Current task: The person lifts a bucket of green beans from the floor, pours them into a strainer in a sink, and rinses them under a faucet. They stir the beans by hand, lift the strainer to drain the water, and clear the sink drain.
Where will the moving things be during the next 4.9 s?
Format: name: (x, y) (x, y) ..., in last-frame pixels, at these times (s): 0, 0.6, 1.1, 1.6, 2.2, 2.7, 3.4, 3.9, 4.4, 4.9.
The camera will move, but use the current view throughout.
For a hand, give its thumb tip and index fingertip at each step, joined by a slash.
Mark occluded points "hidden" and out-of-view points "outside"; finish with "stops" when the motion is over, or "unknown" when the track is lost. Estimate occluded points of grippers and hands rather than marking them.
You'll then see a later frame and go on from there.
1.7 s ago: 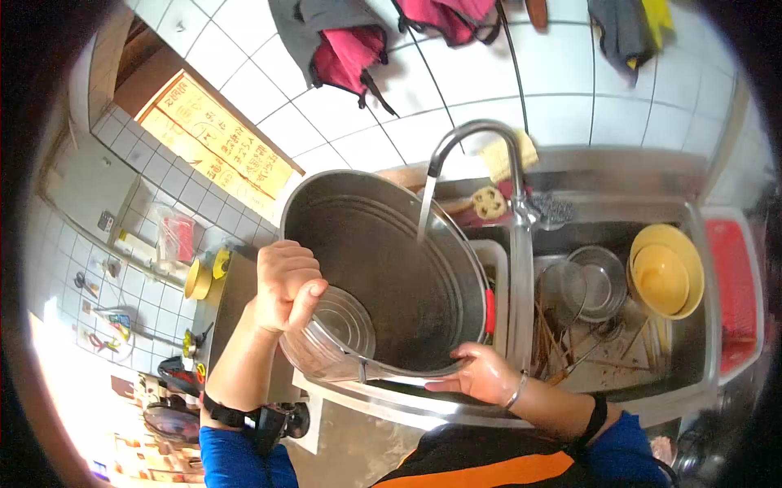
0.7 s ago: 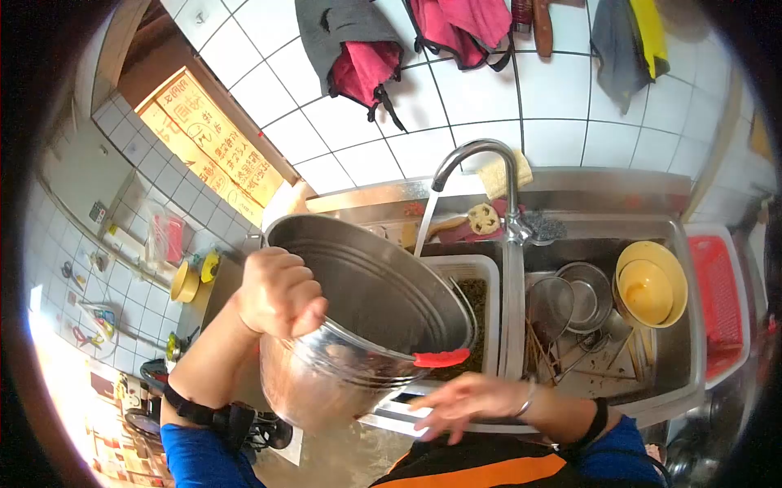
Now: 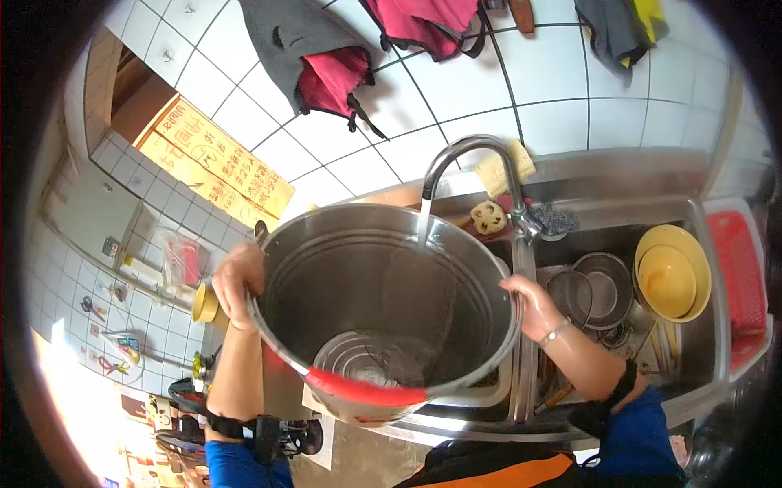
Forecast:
large steel bucket with red handle grip: (384, 311) (390, 325) (358, 319) (356, 330) (300, 365) (271, 447) (374, 480) outside (555, 421) (603, 381)
left hand: (251, 271)/(253, 289) (248, 309)/(270, 298) (230, 313)/(236, 277) (352, 241)/(360, 212) (288, 281)/(298, 258) (198, 459)/(179, 436) outside/(312, 477) outside (437, 471)/(441, 466) (452, 484)/(448, 478)
right hand: (510, 277)/(502, 280) (517, 291)/(512, 296) (496, 315)/(469, 319) (420, 378)/(393, 375) (358, 414)/(341, 412) (316, 462)/(326, 458) outside outside (563, 461)/(567, 458) (596, 418)/(598, 415)

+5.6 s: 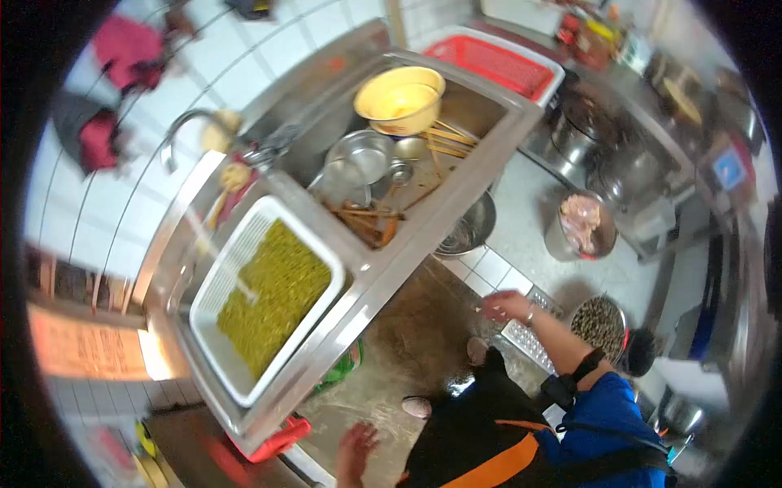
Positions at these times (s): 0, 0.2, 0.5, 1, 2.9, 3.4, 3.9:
large steel bucket with red handle grip: (467, 227) (467, 227) (467, 227) (467, 227) hidden hidden (475, 248)
left hand: (356, 430)/(362, 424) (301, 448)/(306, 440) (231, 460)/(235, 449) (259, 424)/(244, 412) unknown
right hand: (490, 300)/(484, 297) (511, 245)/(500, 234) unknown

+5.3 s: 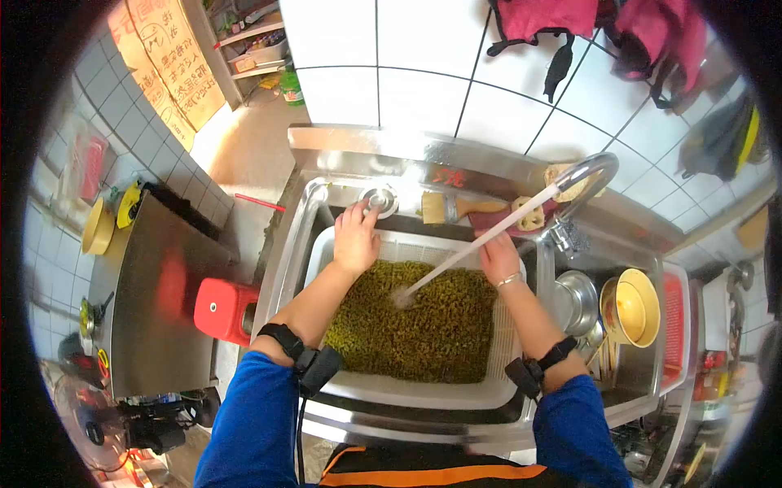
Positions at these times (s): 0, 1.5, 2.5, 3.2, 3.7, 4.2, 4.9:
round metal sink drain stopper: (379, 201) (390, 253) (402, 201) (409, 198) stops
left hand: (374, 236)/(378, 210) (378, 267)/(374, 260) (353, 203)/(349, 204) (332, 189)/(330, 187) (393, 302)/(380, 288) (386, 366)/(390, 354) (370, 277)/(346, 290)
right hand: (482, 244)/(480, 235) (437, 304)/(438, 285) (401, 202)/(404, 203) (408, 283)/(411, 257) (416, 303)/(426, 280) (425, 369)/(423, 348) (457, 296)/(478, 282)

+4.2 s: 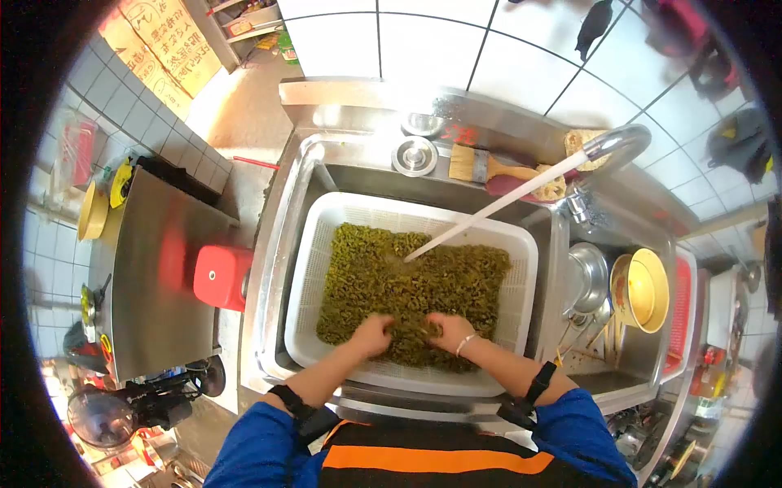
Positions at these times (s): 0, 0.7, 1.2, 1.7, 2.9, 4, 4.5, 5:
left hand: (387, 337)/(392, 324) (371, 242)/(346, 255) (424, 260)/(402, 268) (367, 235)/(349, 227) (379, 229)/(360, 235) (407, 266)/(402, 264) (409, 250)/(413, 241) (385, 282)/(381, 273)
right hand: (428, 341)/(426, 318) (465, 264)/(487, 249) (449, 252)/(473, 258) (478, 252)/(491, 254) (448, 248)/(461, 252) (415, 262)/(426, 258) (445, 255)/(447, 249) (424, 255)/(437, 254)

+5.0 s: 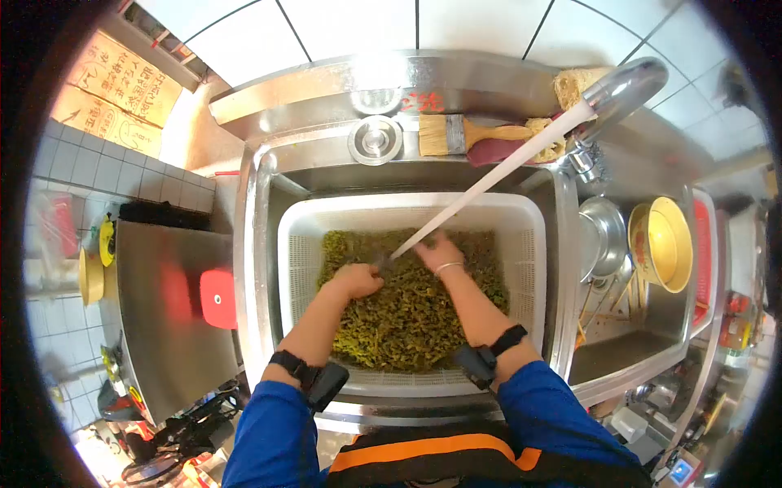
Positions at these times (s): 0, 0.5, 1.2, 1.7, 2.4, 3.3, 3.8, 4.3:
left hand: (377, 284)/(372, 272) (366, 241)/(347, 227) (335, 268)/(323, 259) (432, 301)/(427, 279) (450, 308)/(445, 287) (420, 255)/(397, 246) (329, 237)/(321, 229) (410, 247)/(406, 248)
right hand: (415, 244)/(432, 238) (448, 297)/(447, 278) (402, 320)/(397, 296) (444, 247)/(475, 230) (452, 241)/(468, 228) (477, 232)/(495, 226) (429, 293)/(435, 266) (456, 239)/(478, 239)

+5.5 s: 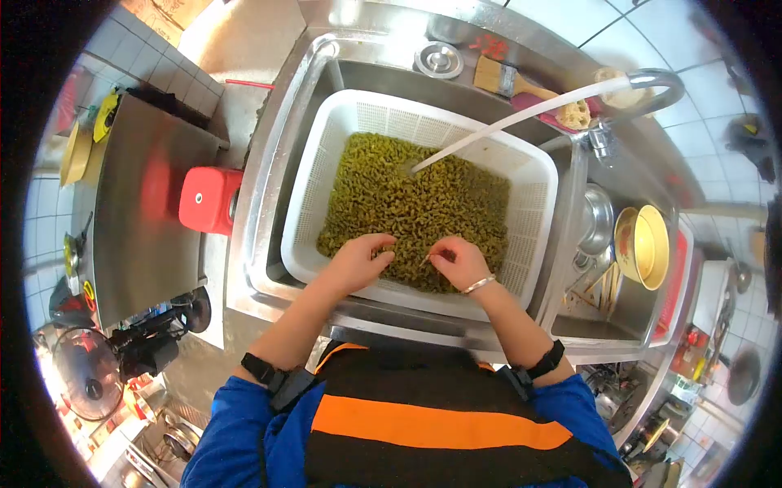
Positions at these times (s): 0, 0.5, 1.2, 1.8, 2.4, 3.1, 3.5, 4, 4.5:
left hand: (392, 256)/(392, 240) (424, 262)/(428, 250) (355, 228)/(365, 229) (324, 226)/(335, 233) (413, 143)/(399, 163) (325, 242)/(331, 231) (329, 251)/(326, 244) stops
right hand: (433, 258)/(433, 254) (434, 253)/(429, 256) (414, 221)/(404, 227) (349, 170)/(349, 158) (465, 232)/(468, 215) (347, 183)/(353, 169) (411, 205)/(409, 194) (389, 178)/(386, 175) (377, 202)/(375, 201)

